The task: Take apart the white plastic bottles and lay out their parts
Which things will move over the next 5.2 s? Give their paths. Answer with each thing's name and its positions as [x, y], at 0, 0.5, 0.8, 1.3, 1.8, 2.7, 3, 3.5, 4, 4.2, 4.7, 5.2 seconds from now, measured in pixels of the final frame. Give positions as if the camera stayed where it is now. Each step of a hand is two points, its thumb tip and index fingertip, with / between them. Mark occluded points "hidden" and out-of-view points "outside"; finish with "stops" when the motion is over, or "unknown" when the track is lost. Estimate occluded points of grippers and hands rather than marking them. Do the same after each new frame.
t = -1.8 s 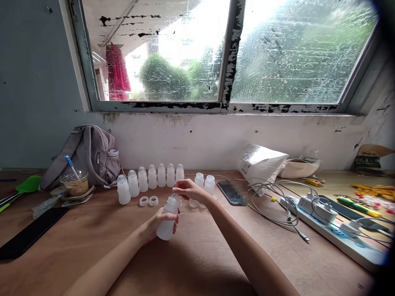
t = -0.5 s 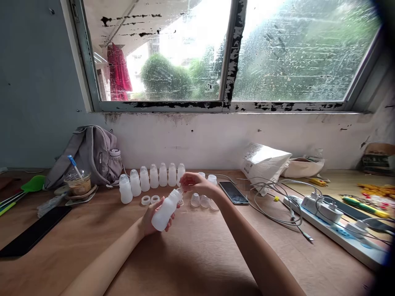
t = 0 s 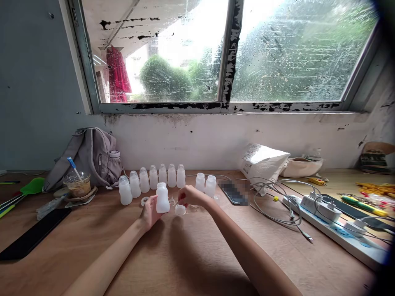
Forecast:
white plastic bottle: [162, 199] [165, 199] [168, 198] [189, 181] stops
white screw ring: [180, 210] [179, 216] [179, 216] [178, 216] [178, 217] [168, 209] [169, 210] [164, 203] [161, 202] [159, 200] hidden hidden
clear silicone nipple: [181, 204] [179, 215] [179, 215] [179, 214] [178, 215] [172, 208] [172, 209] [177, 210] [180, 203] [188, 189] [186, 200] [185, 200]
left hand: [159, 193]/[167, 194] [166, 198]/[165, 191] [169, 200]/[166, 190] [181, 222]/[180, 211] [181, 223]/[180, 212] [171, 212]/[172, 202] [172, 215]/[173, 205] [165, 207]/[167, 198] [162, 204]/[161, 198] [160, 203]/[159, 195] [182, 206]/[177, 197] [182, 204]/[178, 201]
right hand: [182, 204]/[181, 204] [176, 188]/[176, 184] [177, 186]/[178, 188] [193, 173]/[192, 175] [192, 174]/[192, 175] [174, 209]/[173, 208] [176, 212]/[172, 209] [179, 212]/[176, 207] [181, 205]/[179, 200] [190, 192]/[189, 187] [190, 199]/[186, 198] [189, 202]/[184, 199]

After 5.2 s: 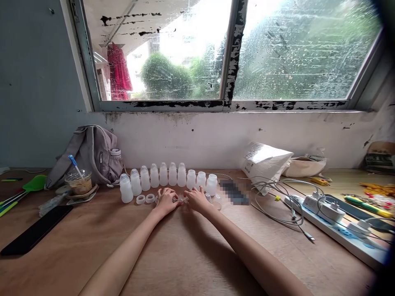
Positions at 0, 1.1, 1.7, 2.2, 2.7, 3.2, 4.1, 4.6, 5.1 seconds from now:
white plastic bottle: [181, 177] [181, 177] [181, 177] [182, 180] [187, 192] [186, 209] [180, 207] [184, 208] [187, 189]
clear bottle cap: [181, 166] [181, 166] [181, 166] [184, 171] [192, 181] [192, 188] [217, 202] [218, 204] [221, 206]
clear silicone nipple: hidden hidden hidden hidden hidden hidden [184, 186] [191, 189] [192, 188]
left hand: [182, 202]/[178, 200] [174, 202]/[173, 198] [171, 195]/[172, 187] [173, 190]/[172, 178] [192, 200]/[188, 192] [192, 199]/[195, 202] [183, 197]/[188, 200] [194, 204]/[193, 198] [191, 196]/[186, 188]
right hand: [190, 200]/[185, 197] [188, 201]/[184, 198] [187, 177]/[185, 170] [182, 175]/[181, 170] [188, 176]/[191, 185] [191, 176]/[196, 185] [216, 208]/[217, 204] [203, 194]/[206, 189] [186, 177]/[193, 187]

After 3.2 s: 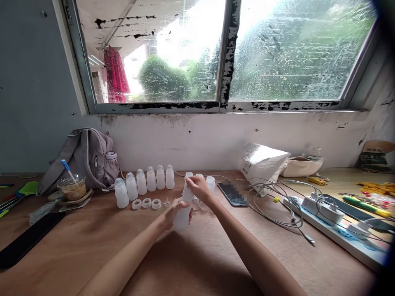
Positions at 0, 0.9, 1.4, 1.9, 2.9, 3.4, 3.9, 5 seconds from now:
white plastic bottle: [183, 214] [177, 212] [181, 212] [184, 192] [175, 211] [174, 205] [171, 198] [174, 186]
clear bottle cap: [188, 192] [215, 206] [216, 209] [217, 213] stops
white screw ring: [186, 199] [179, 197] [186, 198] [186, 197] [185, 195] [185, 191] [186, 185] [181, 224]
clear silicone nipple: hidden [180, 190] [188, 193] [188, 191] [189, 189] [189, 186] [191, 181] [181, 222]
left hand: [189, 203]/[191, 206] [180, 201]/[185, 204] [191, 208]/[190, 202] [188, 200]/[182, 192] [185, 211]/[188, 207] [187, 207]/[189, 201] [175, 197]/[179, 190] [175, 191]/[172, 175]
right hand: [187, 179]/[193, 188] [214, 211]/[215, 207] [200, 197]/[203, 192] [183, 180]/[189, 191] [188, 181]/[194, 188] [190, 183]/[192, 187] [193, 178]/[191, 179] [181, 181]/[181, 181]

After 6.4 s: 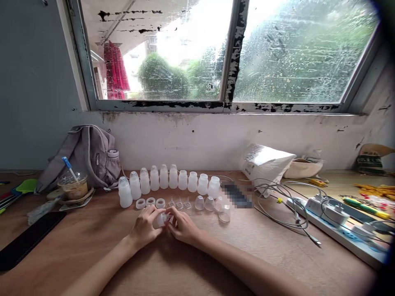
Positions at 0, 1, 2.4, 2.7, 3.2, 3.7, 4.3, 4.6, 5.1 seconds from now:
white plastic bottle: [173, 178] [173, 178] [173, 178] [177, 178] [177, 179] [193, 236] [200, 234] [203, 248] [197, 247]
white screw ring: [162, 220] [134, 215] hidden hidden hidden [139, 215] stops
clear silicone nipple: [167, 219] [174, 214] stops
clear bottle cap: [173, 167] [173, 167] [173, 167] [175, 167] [169, 170] [188, 206] [206, 216] [212, 222] [212, 222]
white screw ring: hidden hidden hidden hidden hidden [188, 214] [202, 222] [209, 226] [208, 227]
left hand: [162, 223]/[166, 211] [136, 219]/[134, 211] [173, 181]/[172, 170] [179, 174]/[175, 167] [178, 175]/[176, 169] [195, 212]/[183, 200] [199, 239]/[197, 218] [207, 258]/[206, 240] [193, 243]/[211, 247]
right hand: [167, 223]/[166, 216] [177, 217]/[173, 212] [197, 218]/[192, 216] [202, 216]/[196, 212] [206, 210]/[201, 207] [191, 235]/[188, 225] [201, 215]/[201, 214] [208, 208]/[220, 221] [210, 207]/[219, 222]

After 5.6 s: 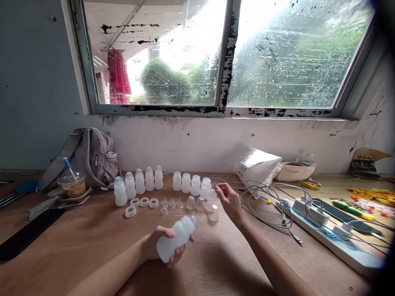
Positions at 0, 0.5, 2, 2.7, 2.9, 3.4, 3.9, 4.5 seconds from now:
white plastic bottle: [174, 240] [173, 226] [170, 227] [176, 222] [176, 222] [176, 219] [163, 181] [168, 180]
clear bottle cap: [213, 195] [202, 210] hidden [202, 213] stops
white screw ring: [188, 224] [181, 209] [181, 208] [193, 200] [193, 203] [192, 207] [187, 221] [185, 229]
clear silicone nipple: [193, 219] [183, 202] [186, 202] [198, 199] [198, 200] [196, 203] [190, 218] [186, 225]
left hand: [174, 234]/[192, 241] [173, 212]/[186, 216] [173, 217]/[183, 220] [176, 221]/[180, 211] [182, 231]/[178, 211] [178, 213]/[177, 212] [166, 176]/[165, 175] [170, 176]/[169, 175]
right hand: [217, 187]/[216, 190] [199, 209]/[202, 205] [192, 201]/[192, 206] [201, 196]/[201, 198] [200, 197]/[200, 200] [197, 200]/[198, 204] [188, 215]/[190, 218] [183, 232]/[183, 225]

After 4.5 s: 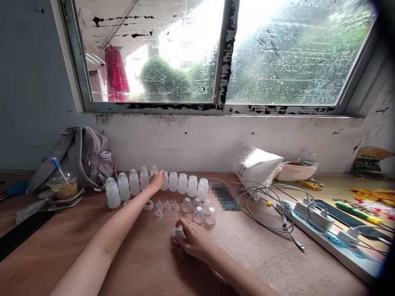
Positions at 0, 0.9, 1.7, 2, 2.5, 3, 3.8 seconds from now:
white screw ring: [178, 234] [155, 225] [140, 225] [134, 218] [131, 215] stops
clear silicone nipple: [180, 229] [161, 223] [169, 217] [167, 215] stops
left hand: [165, 176]/[165, 175] [157, 234]/[161, 219] [145, 226]/[143, 222] [140, 219]/[138, 216] [138, 217]/[141, 203] [140, 216]/[141, 204] [157, 176]/[154, 167]
right hand: [177, 237]/[177, 230] [165, 229]/[163, 225] [172, 218]/[170, 214] [173, 216]/[170, 212] [173, 216]/[170, 214] [173, 216]/[171, 215] [181, 221]/[181, 223]

